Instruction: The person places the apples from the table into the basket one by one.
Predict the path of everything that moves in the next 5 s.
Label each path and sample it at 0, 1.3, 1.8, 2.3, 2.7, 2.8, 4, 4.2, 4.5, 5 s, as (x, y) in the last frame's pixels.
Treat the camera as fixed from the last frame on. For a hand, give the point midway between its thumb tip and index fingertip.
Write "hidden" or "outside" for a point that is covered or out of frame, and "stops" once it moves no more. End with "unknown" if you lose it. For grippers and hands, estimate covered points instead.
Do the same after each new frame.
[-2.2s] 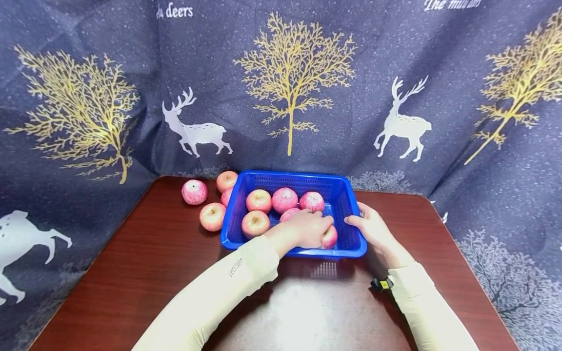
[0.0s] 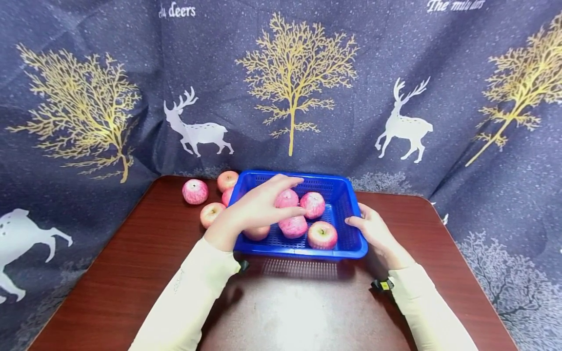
peach-yellow apple: (212, 214) (212, 214) (212, 214) (212, 214) (212, 214) (214, 216) (215, 213) (215, 212) (213, 211) (204, 203)
left hand: (302, 196) (226, 178) (213, 180) (215, 197) (218, 205) (219, 207) (224, 216) (223, 217) (221, 214) (209, 198)

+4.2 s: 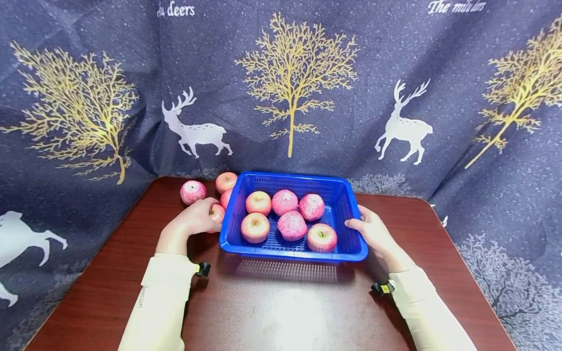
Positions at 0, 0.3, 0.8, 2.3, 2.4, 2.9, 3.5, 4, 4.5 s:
peach-yellow apple: (213, 214) (212, 213) (203, 205) (206, 179) (207, 179) (214, 179) (218, 180) (226, 180) (236, 179)
left hand: (222, 219) (219, 216) (207, 200) (205, 172) (207, 172) (213, 172) (218, 172) (226, 173) (237, 171)

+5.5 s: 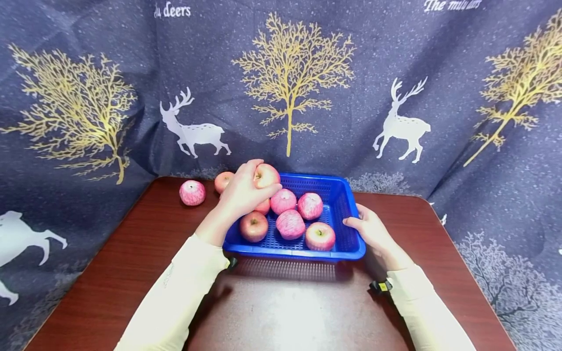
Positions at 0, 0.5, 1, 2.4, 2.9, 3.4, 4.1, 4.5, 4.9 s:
peach-yellow apple: (265, 178) (285, 184) (302, 193) (333, 208) (332, 213) (332, 216) stops
left hand: (269, 172) (291, 179) (309, 191) (339, 209) (337, 214) (338, 216) (338, 216) (338, 216) (334, 210)

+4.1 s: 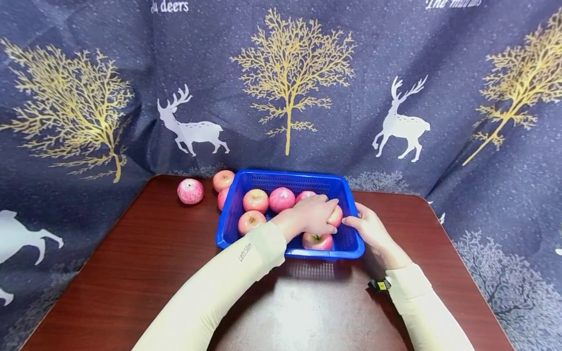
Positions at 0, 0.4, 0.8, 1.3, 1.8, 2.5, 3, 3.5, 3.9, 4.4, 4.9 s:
left hand: (337, 215) (337, 216) (334, 209) (320, 193) (292, 177) (254, 170) (225, 167) (204, 167) (198, 170) (200, 176) (200, 183)

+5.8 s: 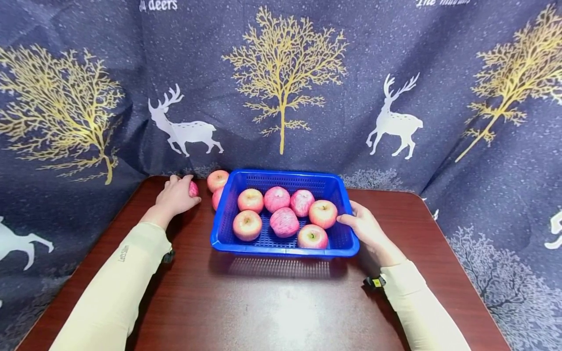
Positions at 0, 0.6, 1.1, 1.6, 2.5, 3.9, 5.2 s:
mottled pink-red apple: (188, 190) (189, 190) (190, 183) (198, 173) (223, 161) (280, 158) (309, 171)
left hand: (194, 188) (193, 187) (194, 179) (201, 165) (222, 152) (275, 151) (308, 165)

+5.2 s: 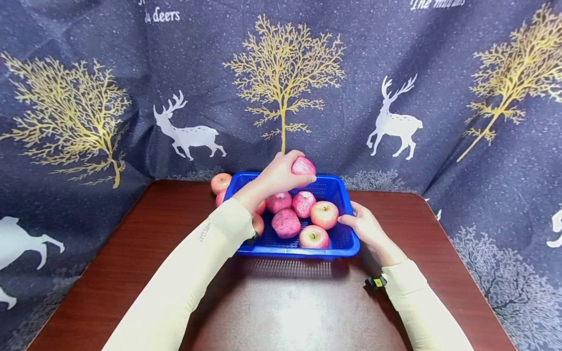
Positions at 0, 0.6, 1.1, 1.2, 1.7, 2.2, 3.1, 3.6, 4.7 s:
mottled pink-red apple: (303, 170) (314, 177) (321, 181) (322, 181) (324, 186) stops
left hand: (308, 166) (319, 174) (324, 177) (324, 177) (326, 182) (328, 183) (325, 184) (324, 184) (282, 164)

